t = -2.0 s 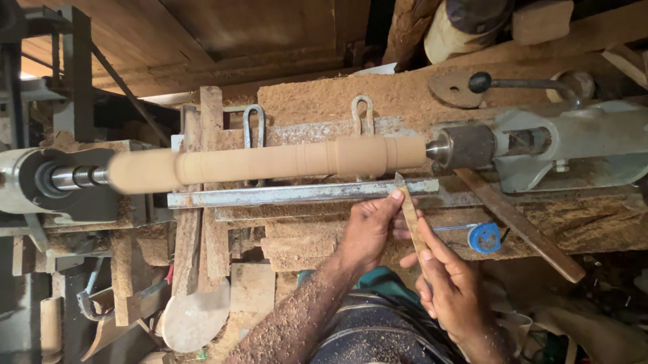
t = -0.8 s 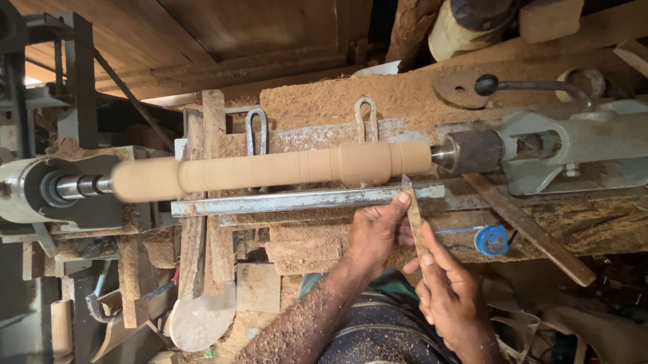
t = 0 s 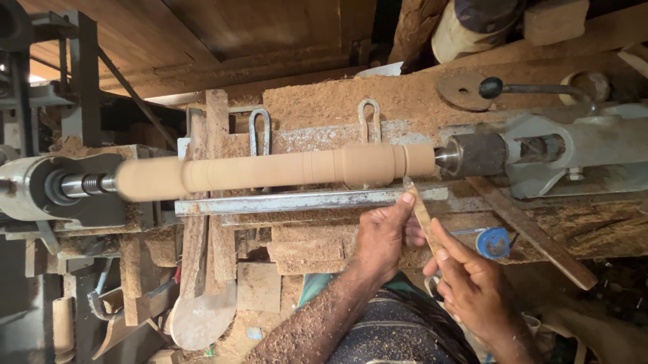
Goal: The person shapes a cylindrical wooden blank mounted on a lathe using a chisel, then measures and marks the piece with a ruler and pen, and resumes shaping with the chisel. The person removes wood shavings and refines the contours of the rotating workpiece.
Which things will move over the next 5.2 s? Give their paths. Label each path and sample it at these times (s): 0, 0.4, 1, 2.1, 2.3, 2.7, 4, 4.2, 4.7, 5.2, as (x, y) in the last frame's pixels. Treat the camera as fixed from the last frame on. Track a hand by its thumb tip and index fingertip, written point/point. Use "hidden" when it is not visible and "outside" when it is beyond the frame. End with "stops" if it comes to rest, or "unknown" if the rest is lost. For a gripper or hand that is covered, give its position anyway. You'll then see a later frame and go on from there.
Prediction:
flat double-ended steel chisel: (437, 248) (431, 250) (421, 251) (420, 252) (417, 253) (376, 256) (419, 253) (419, 250) (417, 251) (412, 253)
left hand: (408, 197)/(421, 218) (404, 201)/(416, 218) (404, 200)/(415, 222) (399, 200)/(412, 223) (404, 207)/(420, 224) (387, 215)/(391, 233) (396, 204)/(406, 221) stops
right hand: (440, 257)/(433, 225) (437, 262)/(431, 228) (424, 261)/(423, 228) (421, 259)/(419, 228) (415, 260)/(417, 227) (374, 259)/(391, 220) (418, 265)/(416, 231) (421, 262)/(418, 229) (419, 262)/(416, 230) (413, 263)/(412, 231)

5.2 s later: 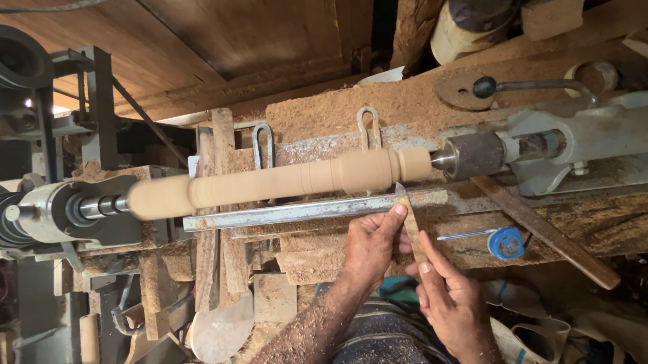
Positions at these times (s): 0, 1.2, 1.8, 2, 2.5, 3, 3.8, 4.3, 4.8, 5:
flat double-ended steel chisel: (420, 258) (412, 253) (397, 262) (374, 258) (356, 246) (434, 264) (462, 246) (465, 241) (444, 252) (439, 254)
left hand: (401, 208)/(413, 224) (399, 204)/(406, 236) (399, 227)/(400, 244) (387, 221)/(389, 237) (380, 211)/(374, 228) (415, 213)/(430, 227) (426, 202)/(442, 221) (425, 200)/(441, 217) (415, 203)/(428, 224) (411, 203)/(424, 224)
right hand: (422, 268)/(420, 236) (410, 271)/(405, 239) (395, 264)/(401, 228) (373, 263)/(385, 221) (352, 247)/(367, 210) (438, 275)/(438, 241) (467, 259)/(457, 227) (473, 253)/(459, 220) (448, 264)/(441, 230) (440, 265)/(436, 231)

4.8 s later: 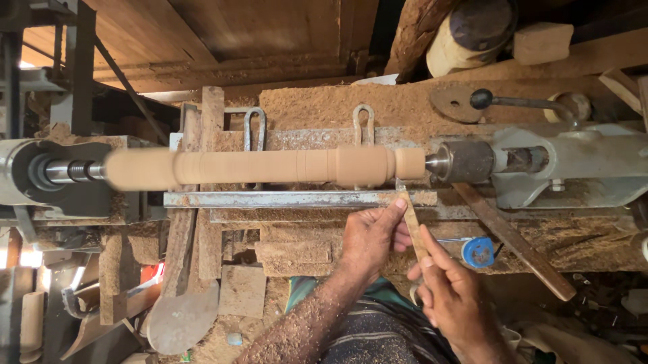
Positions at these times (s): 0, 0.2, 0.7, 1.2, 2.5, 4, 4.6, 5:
flat double-ended steel chisel: (422, 252) (417, 253) (417, 251) (458, 240) (400, 257) (498, 227) (436, 263) (433, 253)
left hand: (400, 202)/(409, 224) (396, 202)/(405, 224) (396, 202)/(407, 225) (410, 200)/(429, 219) (386, 202)/(395, 227) (481, 233)/(483, 240) (426, 230)/(429, 236) (411, 208)/(424, 220)
right hand: (424, 263)/(421, 231) (418, 263)/(416, 231) (420, 264)/(418, 231) (465, 244)/(452, 219) (398, 268)/(402, 234) (517, 244)/(524, 216) (441, 268)/(425, 257) (436, 259)/(432, 227)

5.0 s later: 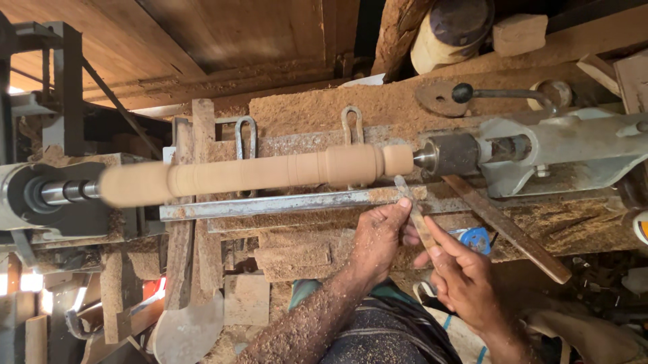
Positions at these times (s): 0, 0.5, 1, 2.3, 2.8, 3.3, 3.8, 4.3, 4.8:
flat double-ended steel chisel: (430, 246) (424, 249) (422, 247) (435, 243) (440, 237) (432, 245) (424, 247) (441, 238) (447, 233)
right hand: (434, 251)/(427, 220) (424, 259)/(424, 226) (423, 257)/(425, 226) (441, 250)/(432, 220) (448, 244)/(437, 218) (435, 252)/(429, 222) (426, 255)/(426, 226) (444, 246)/(435, 218) (453, 241)/(441, 214)

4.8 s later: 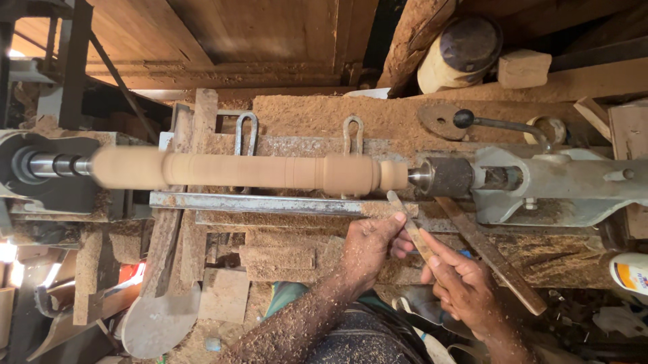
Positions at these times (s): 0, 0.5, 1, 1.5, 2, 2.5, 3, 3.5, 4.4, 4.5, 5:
flat double-ended steel chisel: (428, 256) (427, 258) (411, 266) (412, 264) (426, 255) (421, 260) (409, 263) (423, 257) (419, 261) stops
right hand: (433, 264)/(425, 235) (431, 264)/(424, 237) (411, 274)/(413, 245) (414, 272)/(413, 242) (431, 264)/(423, 235) (424, 268)/(419, 238) (408, 270)/(412, 242) (428, 266)/(422, 237) (421, 269)/(419, 238) stops

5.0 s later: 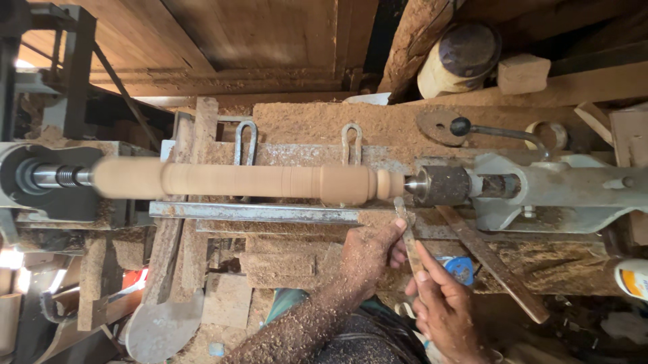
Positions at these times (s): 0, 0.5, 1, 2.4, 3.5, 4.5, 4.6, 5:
right hand: (419, 278)/(418, 246) (429, 270)/(421, 242) (430, 269)/(421, 240) (412, 280)/(413, 249) (430, 271)/(423, 242) (415, 279)/(415, 248) (418, 278)/(416, 246) (429, 273)/(424, 243)

